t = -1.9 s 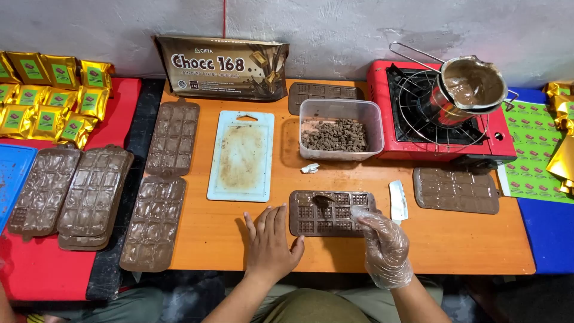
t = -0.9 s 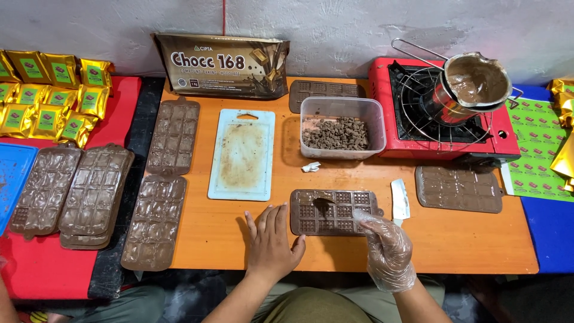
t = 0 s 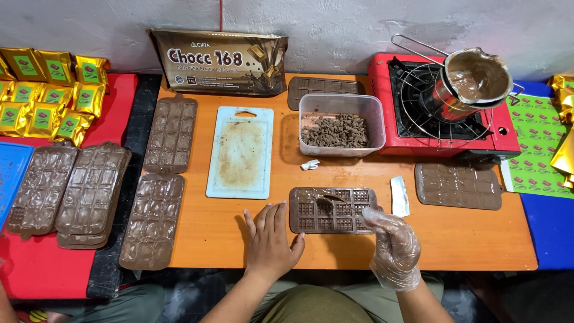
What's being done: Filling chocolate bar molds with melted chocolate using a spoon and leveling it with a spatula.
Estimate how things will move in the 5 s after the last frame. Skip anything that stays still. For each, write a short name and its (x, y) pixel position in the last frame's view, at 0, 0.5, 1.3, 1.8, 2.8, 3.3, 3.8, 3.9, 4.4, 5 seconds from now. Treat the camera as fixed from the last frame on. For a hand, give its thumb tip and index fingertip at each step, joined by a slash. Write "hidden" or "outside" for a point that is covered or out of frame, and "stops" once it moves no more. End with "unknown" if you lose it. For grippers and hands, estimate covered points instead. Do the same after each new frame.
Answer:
chocolate-coated metal spoon: (348, 203) (351, 206) (352, 208) (352, 209) (352, 207) (357, 210) (351, 209) (350, 210) (317, 220) (328, 217)
right hand: (382, 224)/(374, 219) (379, 225)/(368, 222) (381, 229)/(369, 224) (385, 230)/(375, 227) (387, 225)/(377, 218) (394, 221)/(394, 214) (371, 215)/(371, 206) (370, 216)/(367, 208) (344, 248)/(333, 238) (356, 249)/(340, 239)

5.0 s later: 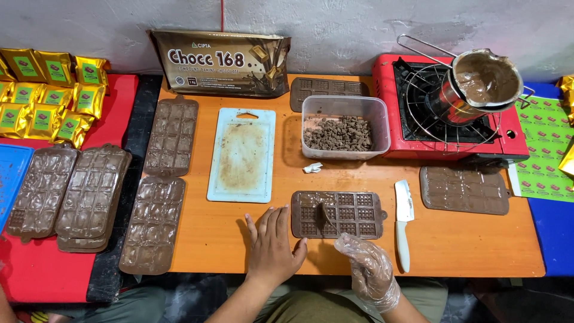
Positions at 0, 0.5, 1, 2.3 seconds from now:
chocolate-coated metal spoon: (331, 223) (344, 223) (336, 223) (351, 218)
right hand: (359, 257)/(343, 247) (374, 251)/(362, 243) (363, 252)/(351, 243) (377, 248)/(365, 241)

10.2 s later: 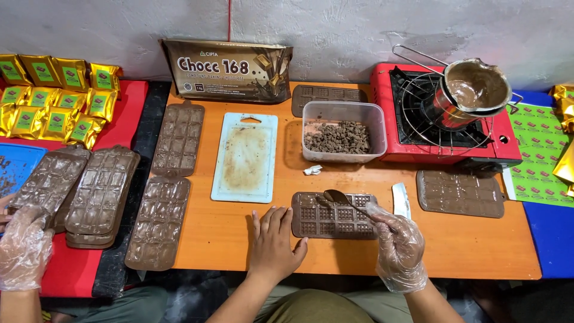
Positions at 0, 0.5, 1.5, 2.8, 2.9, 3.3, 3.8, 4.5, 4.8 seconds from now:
chocolate-coated metal spoon: (352, 205) (362, 206) (355, 208) (347, 220) (345, 220) (363, 218) (368, 212) (354, 221) (354, 218)
right hand: (382, 222)/(373, 213) (396, 215)/(388, 212) (384, 212)/(376, 209) (371, 239)/(366, 230) (369, 241)/(363, 232) (389, 238)/(387, 232) (394, 235)/(391, 228) (382, 242)/(376, 232) (383, 238)/(377, 230)

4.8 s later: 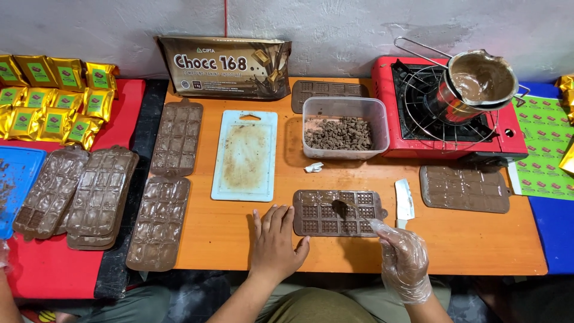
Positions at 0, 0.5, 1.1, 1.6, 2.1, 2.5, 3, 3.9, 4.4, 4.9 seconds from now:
chocolate-coated metal spoon: (356, 217) (358, 213) (358, 218) (359, 213) (361, 213) (365, 213) (365, 214) (362, 217) (368, 217) (370, 217)
right hand: (386, 237)/(380, 228) (383, 233)/(379, 226) (386, 239)/(383, 229) (384, 234)/(381, 227) (384, 234)/(380, 224) (389, 237)/(387, 227) (389, 236)/(387, 228) (386, 241)/(383, 233) (393, 245)/(392, 236) (396, 242)/(394, 236)

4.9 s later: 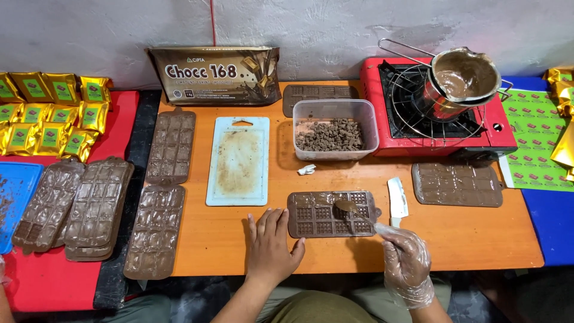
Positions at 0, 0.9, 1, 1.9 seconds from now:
right hand: (387, 241)/(385, 234) (392, 238)/(392, 234) (393, 237)/(395, 236) (399, 230)/(398, 230)

